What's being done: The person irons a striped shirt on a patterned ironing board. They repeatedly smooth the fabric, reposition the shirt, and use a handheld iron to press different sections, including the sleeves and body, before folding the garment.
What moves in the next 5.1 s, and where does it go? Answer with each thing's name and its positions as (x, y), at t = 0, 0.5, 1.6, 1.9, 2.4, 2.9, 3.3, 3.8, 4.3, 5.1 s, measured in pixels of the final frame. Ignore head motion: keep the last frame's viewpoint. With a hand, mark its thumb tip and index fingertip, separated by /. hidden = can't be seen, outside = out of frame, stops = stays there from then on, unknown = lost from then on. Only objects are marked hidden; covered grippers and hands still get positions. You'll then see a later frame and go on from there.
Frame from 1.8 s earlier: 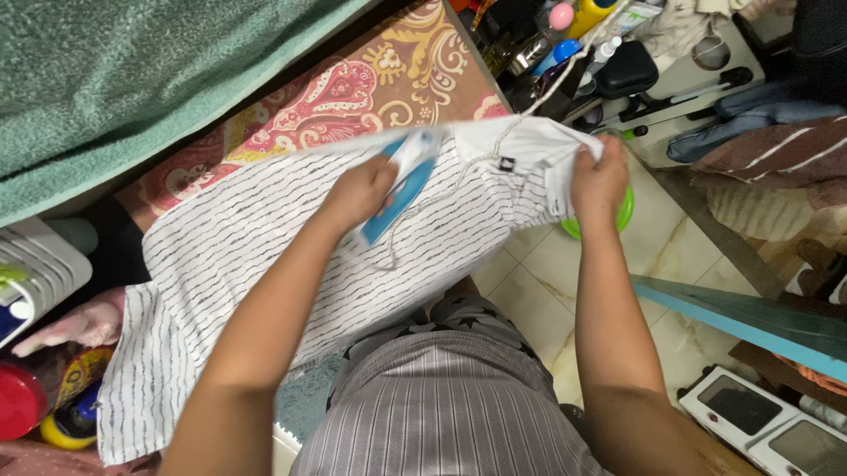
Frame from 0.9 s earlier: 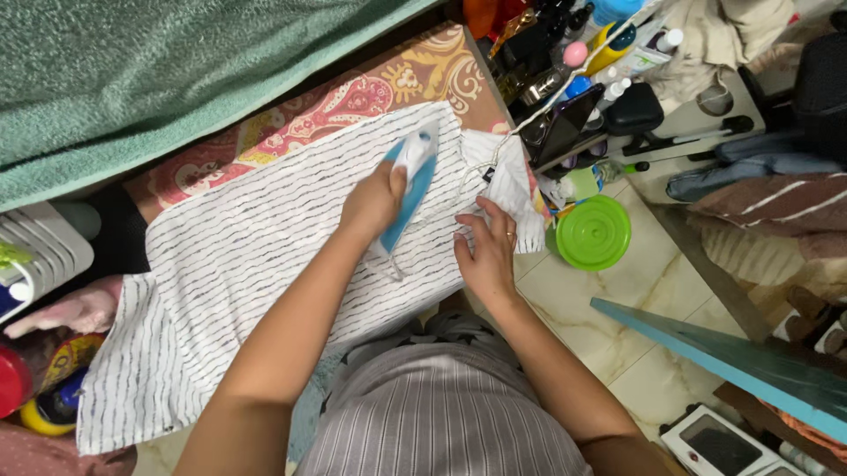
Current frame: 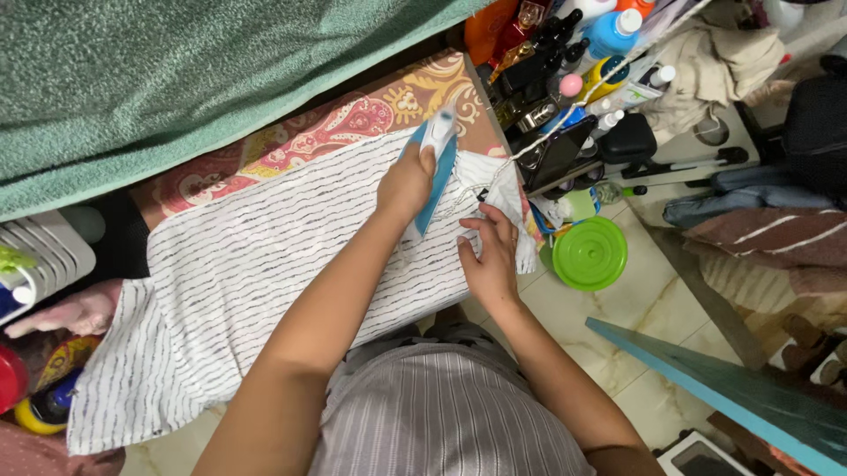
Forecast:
blue and white iron: (433, 165) (422, 171) (396, 187) (431, 184) (435, 234) (427, 246) (314, 287) (300, 316) (271, 316) (245, 254)
white striped shirt: (304, 258) (304, 258) (309, 256) (321, 266) (321, 266) (321, 266) (303, 285) (302, 290) (318, 286) (345, 268)
left hand: (427, 152)/(420, 158) (415, 153)/(408, 156) (388, 168)/(388, 173) (428, 167)/(435, 173) (333, 282)/(299, 256) (297, 316)/(277, 298) (240, 364)/(221, 368) (221, 360)/(215, 359) (221, 357)/(200, 349) (345, 313)/(296, 292)
right hand: (462, 243)/(466, 225) (450, 228)/(451, 209) (523, 254)/(515, 242) (451, 233)/(462, 201) (444, 246)/(456, 201) (452, 248)/(436, 229) (322, 304)/(316, 275) (311, 326)/(305, 299) (284, 324)/(286, 296) (244, 257)/(249, 224)

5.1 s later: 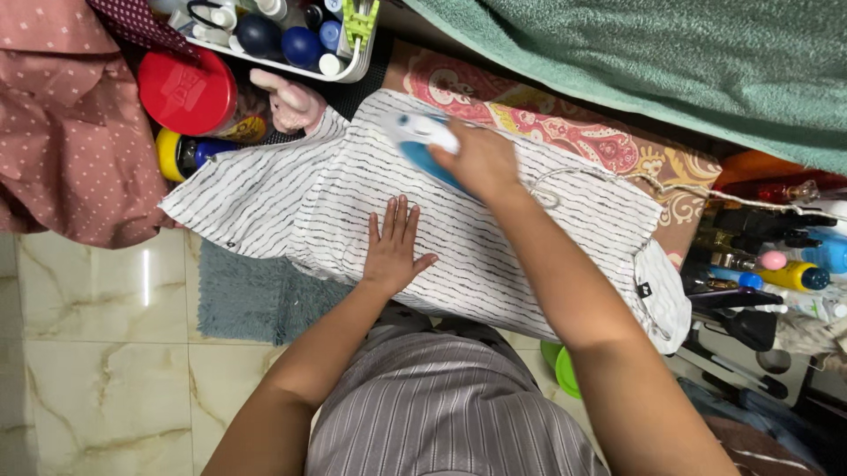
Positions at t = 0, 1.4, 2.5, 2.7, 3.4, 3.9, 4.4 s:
blue and white iron: (433, 149) (549, 197) (516, 271) (556, 229) (544, 230) (529, 275) (580, 253)
left hand: (435, 257)/(412, 207) (433, 253)/(411, 204) (442, 243)/(422, 197) (442, 244)/(422, 197) (443, 244)/(422, 197) (442, 243)/(428, 198) (463, 243)/(476, 209)
right hand: (435, 152)/(455, 130) (551, 198)/(575, 184) (522, 279)/(544, 264) (558, 232)/(582, 222) (545, 234)/(569, 221) (534, 278)/(557, 266) (589, 247)/(614, 253)

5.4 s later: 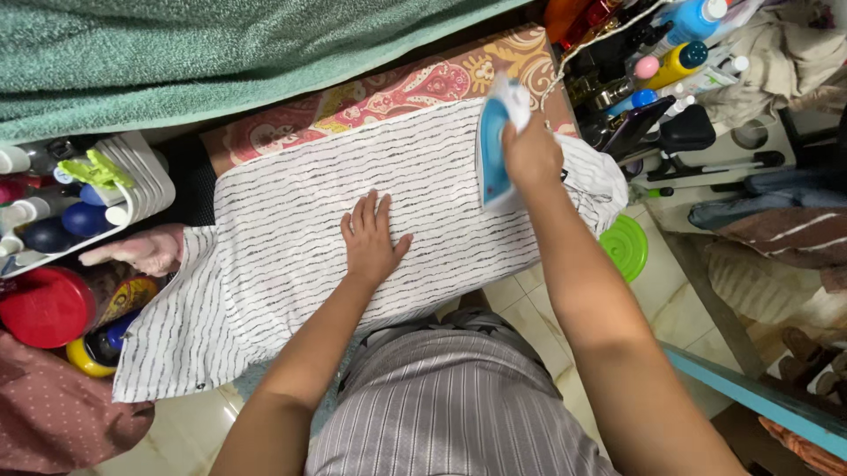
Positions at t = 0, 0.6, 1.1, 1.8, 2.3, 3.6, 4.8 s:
blue and white iron: (503, 145) (455, 168) (399, 231) (318, 257) (395, 174) (343, 135) (476, 138)
left hand: (409, 237)/(384, 199) (393, 215)/(365, 181) (361, 264)/(327, 236) (341, 299)/(329, 286) (334, 258)/(314, 237) (356, 247)/(317, 216) (404, 245)/(369, 203)
right hand: (505, 128)/(530, 129) (460, 167)/(481, 156) (428, 240)/(427, 213) (351, 242)/(353, 212) (411, 165)/(413, 129) (369, 135)/(364, 102) (484, 131)/(514, 125)

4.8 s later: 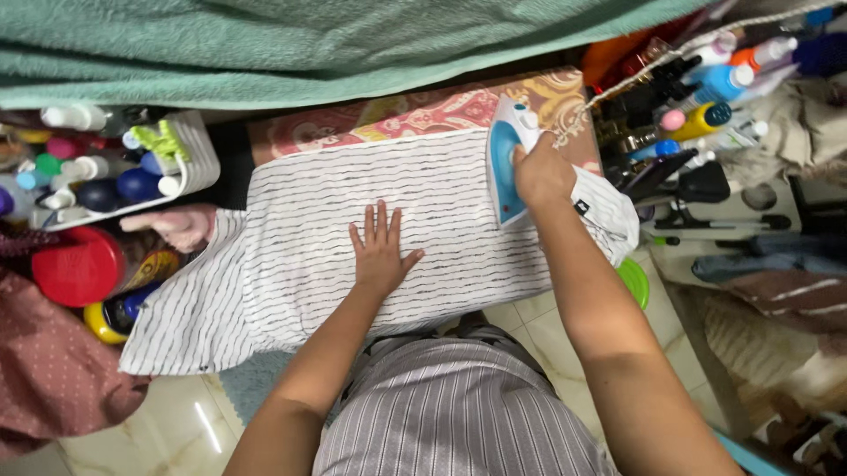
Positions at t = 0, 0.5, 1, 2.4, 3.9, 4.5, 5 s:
blue and white iron: (512, 159) (543, 161) (517, 188) (610, 64) (527, 306) stops
white striped shirt: (384, 238) (384, 238) (384, 238) (408, 242) (386, 352) (393, 361) (405, 406)
left hand: (425, 252)/(396, 209) (425, 253)/(395, 208) (423, 252)/(396, 210) (456, 175)/(440, 164) (385, 355)/(363, 301) (405, 450)/(402, 413) outside/(299, 445)
right hand: (516, 154)/(544, 152) (544, 151)/(582, 128) (511, 182)/(542, 157) (587, 112)/(598, 83) (473, 330)/(471, 319) (446, 378)/(463, 361) (587, 361)/(587, 359)

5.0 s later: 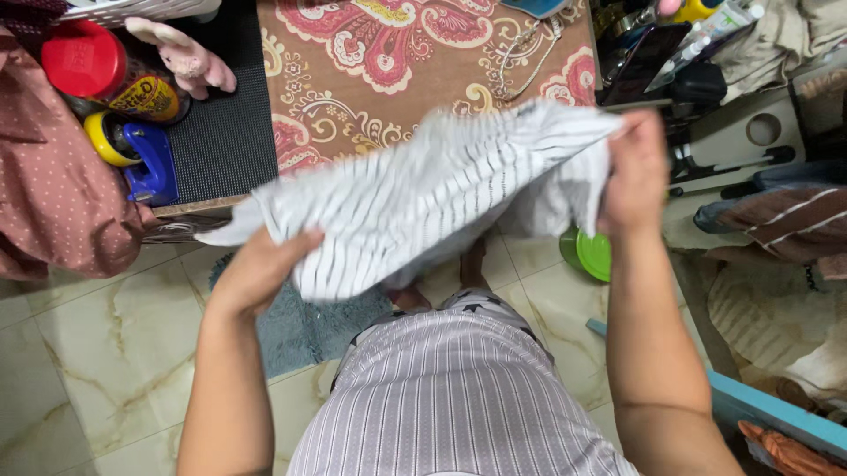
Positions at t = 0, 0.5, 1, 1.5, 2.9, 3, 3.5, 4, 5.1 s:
white striped shirt: (430, 192) (393, 230) (363, 192) (381, 206) (398, 202) (398, 204) (403, 155) (442, 114) (449, 122)
left hand: (323, 238)/(328, 213) (378, 172)/(344, 95) (310, 169)/(307, 138) (257, 207)/(241, 177) (273, 169)/(255, 169) (268, 172)/(247, 172) (286, 88)/(253, 74) outside (342, 90)/(348, 70)
right hand: (608, 141)/(608, 138) (368, 147)/(360, 123) (421, 192)/(415, 150) (503, 179)/(507, 168) (526, 182)/(529, 181) (522, 182)/(526, 185) (551, 129)/(547, 138) (558, 30)/(559, 38) (550, 87)/(553, 93)

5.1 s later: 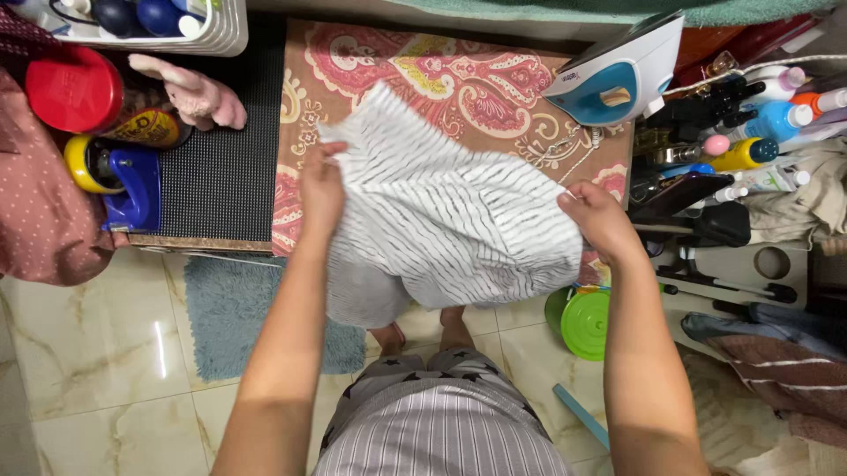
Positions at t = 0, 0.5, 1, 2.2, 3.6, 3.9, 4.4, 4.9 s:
blue and white iron: (617, 79) (617, 79) (617, 79) (617, 79) (617, 79) (617, 79) (613, 66) (478, 155)
white striped shirt: (443, 218) (424, 198) (417, 217) (376, 216) (429, 192) (436, 193) (425, 191) (415, 208)
left hand: (333, 165)/(343, 144) (354, 111)/(340, 60) (360, 162)/(341, 142) (301, 112)/(306, 85) (390, 117)/(393, 99) (387, 123)/(400, 92) (388, 141)/(373, 138) (384, 154)/(371, 162)
right hand: (559, 198)/(560, 202) (568, 217)/(572, 213) (501, 220)/(517, 211) (533, 210)/(535, 187) (460, 113)/(472, 80) (544, 132)/(566, 115) (620, 89)/(651, 69) (473, 154)/(474, 125)

